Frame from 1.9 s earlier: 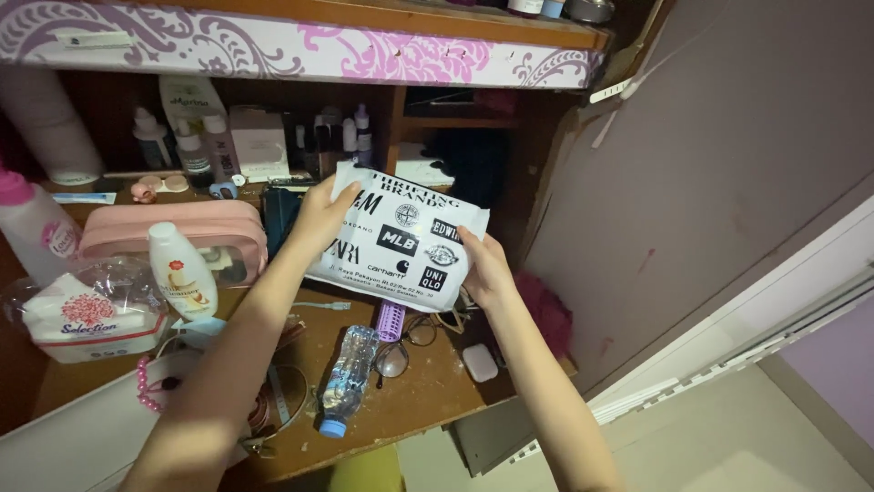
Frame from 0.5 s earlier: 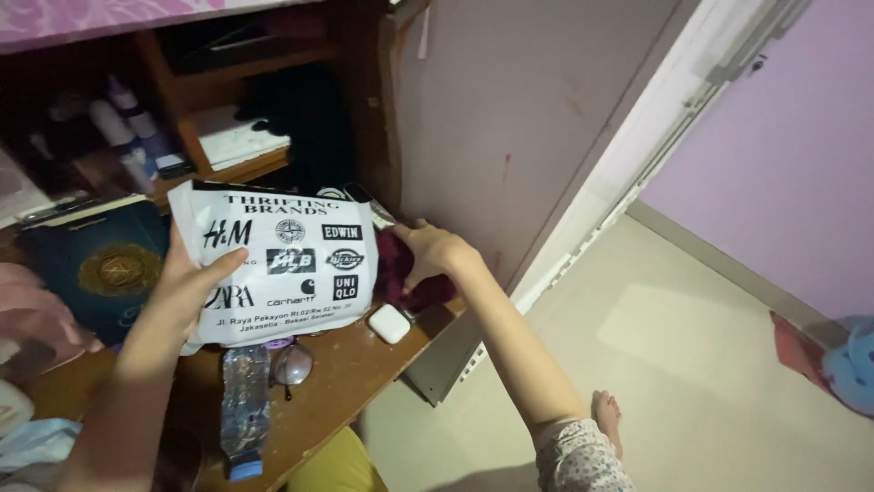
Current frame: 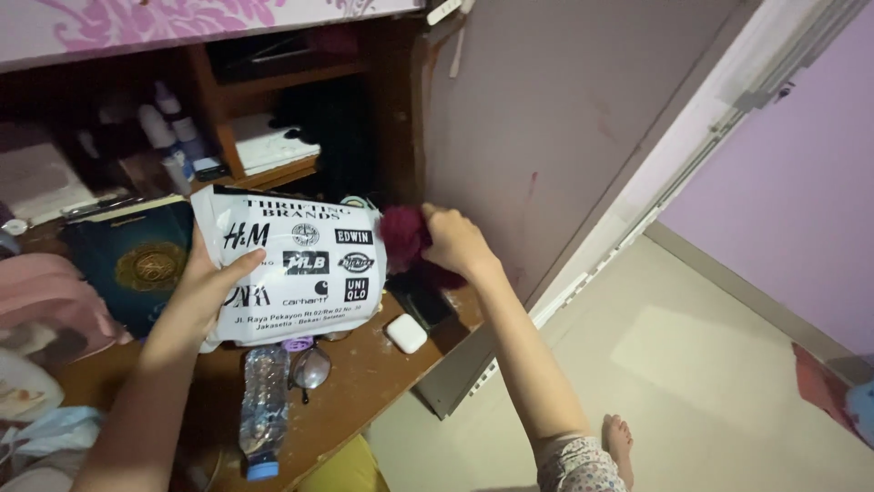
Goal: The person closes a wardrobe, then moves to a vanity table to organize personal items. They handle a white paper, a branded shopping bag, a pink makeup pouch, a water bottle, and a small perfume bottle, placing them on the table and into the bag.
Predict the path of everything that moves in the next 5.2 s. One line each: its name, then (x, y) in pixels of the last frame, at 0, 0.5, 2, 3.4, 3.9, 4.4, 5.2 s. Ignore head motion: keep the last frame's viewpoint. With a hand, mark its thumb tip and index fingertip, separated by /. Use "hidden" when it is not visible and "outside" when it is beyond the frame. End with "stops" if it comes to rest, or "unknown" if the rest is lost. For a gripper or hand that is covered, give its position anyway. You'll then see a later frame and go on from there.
white branded shopping bag: (295, 265) (249, 241) (214, 239) (421, 175) (415, 180) (413, 188) (413, 188)
fuzzy maroon cloth: (412, 241) (358, 177) (275, 133) stops
left hand: (261, 254)/(221, 205) (213, 237)/(139, 193) (181, 232)/(97, 190) (406, 221)/(410, 183) (388, 240)/(396, 207) (348, 242)/(369, 221) (277, 272)/(297, 260)
right hand: (431, 249)/(429, 229) (392, 188)/(370, 147) (327, 140)/(319, 119) (433, 210)/(454, 183) (415, 226)/(449, 200) (397, 256)/(395, 243) (363, 280)/(348, 242)

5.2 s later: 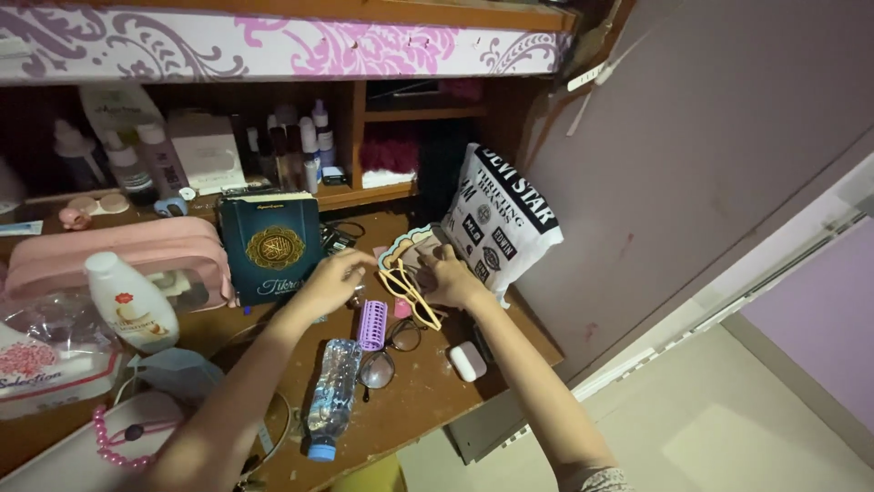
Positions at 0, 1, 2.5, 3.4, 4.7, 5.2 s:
small clear perfume bottle: hidden (353, 279) (364, 255) (353, 244) stops
left hand: (360, 273)/(379, 266) (345, 287)/(357, 264) (366, 277)/(361, 255) (357, 257)/(350, 242) (350, 254)/(344, 216) (351, 256)/(350, 218)
right hand: (428, 298)/(422, 261) (370, 272)/(359, 264) (365, 237)/(364, 212) (352, 246)/(351, 232) (363, 258)/(361, 244) (360, 265)/(358, 250)

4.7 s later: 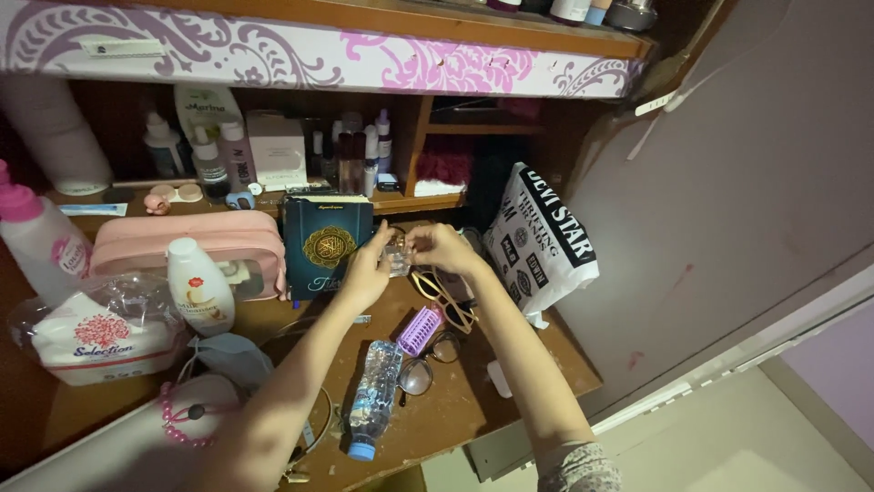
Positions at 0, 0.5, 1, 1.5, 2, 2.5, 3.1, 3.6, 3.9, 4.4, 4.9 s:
yellow-framed sunglasses: (442, 298) (442, 298) (440, 296) (490, 261) (489, 261) (486, 260) (482, 260) (482, 260) (482, 260) hidden hidden
pink comb: (433, 297) (433, 297) (433, 297) (433, 297) (433, 297) (433, 297) hidden hidden hidden (425, 246) (448, 226)
left hand: (390, 258)/(388, 222) (391, 261)/(394, 223) (392, 261)/(398, 231) stops
right hand: (401, 264)/(400, 249) (398, 270)/(396, 255) (433, 290)/(441, 281) (495, 252)/(495, 251) (489, 253)/(495, 257) (471, 248)/(475, 235) (418, 300)/(435, 288) (419, 296)/(436, 284) (420, 282)/(437, 285) (434, 262)/(430, 267) (461, 256)/(453, 252)

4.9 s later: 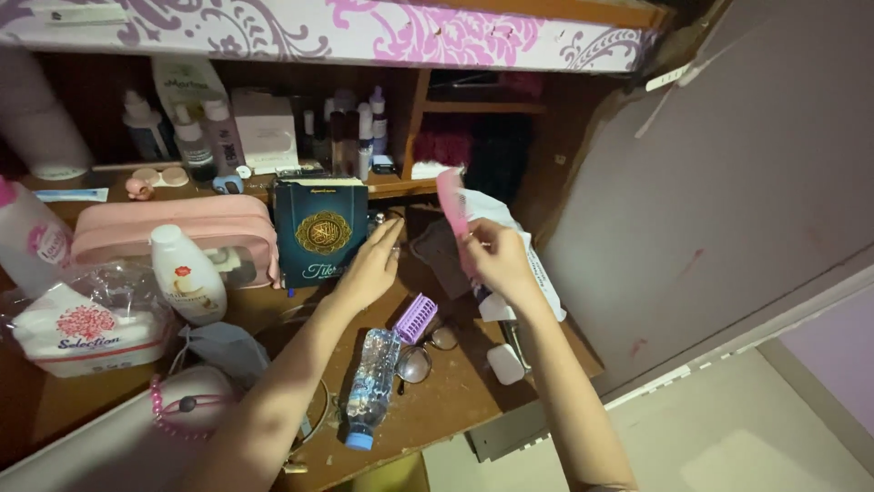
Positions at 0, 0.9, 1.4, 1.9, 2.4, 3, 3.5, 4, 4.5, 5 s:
pink comb: (456, 219) (458, 240) stops
purple hair roller: (414, 317) (414, 317) (414, 317) (409, 317) (459, 249) (499, 235) (509, 242) stops
clear water bottle with blue cap: (371, 387) (371, 387) (371, 387) (371, 387) (371, 387) (371, 387) (371, 387) (360, 396) (357, 370) (416, 257)
left hand: (394, 253)/(404, 220) (385, 257)/(404, 222) (386, 257)/(405, 225) (386, 259)/(406, 224) (386, 255)/(406, 222) (388, 258)/(406, 224) (389, 257)/(406, 222) (385, 239)/(405, 217) (378, 233)/(401, 211) (385, 235)/(404, 216)
right hand: (464, 244)/(456, 240) (459, 265)/(466, 242) (432, 295)/(422, 277) (430, 320)/(407, 302) (462, 269)/(466, 235) (491, 248)/(509, 227) (446, 269)/(446, 256) (389, 405)/(350, 390) (378, 379)/(337, 356) (408, 269)/(419, 232)

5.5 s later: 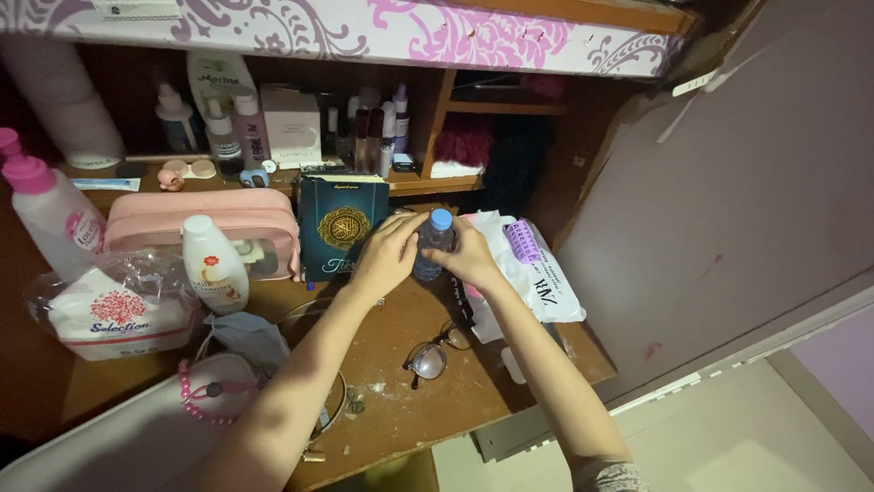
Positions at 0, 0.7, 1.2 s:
right hand: (420, 254)/(437, 228) (419, 251)/(435, 223) (424, 247)/(451, 196)

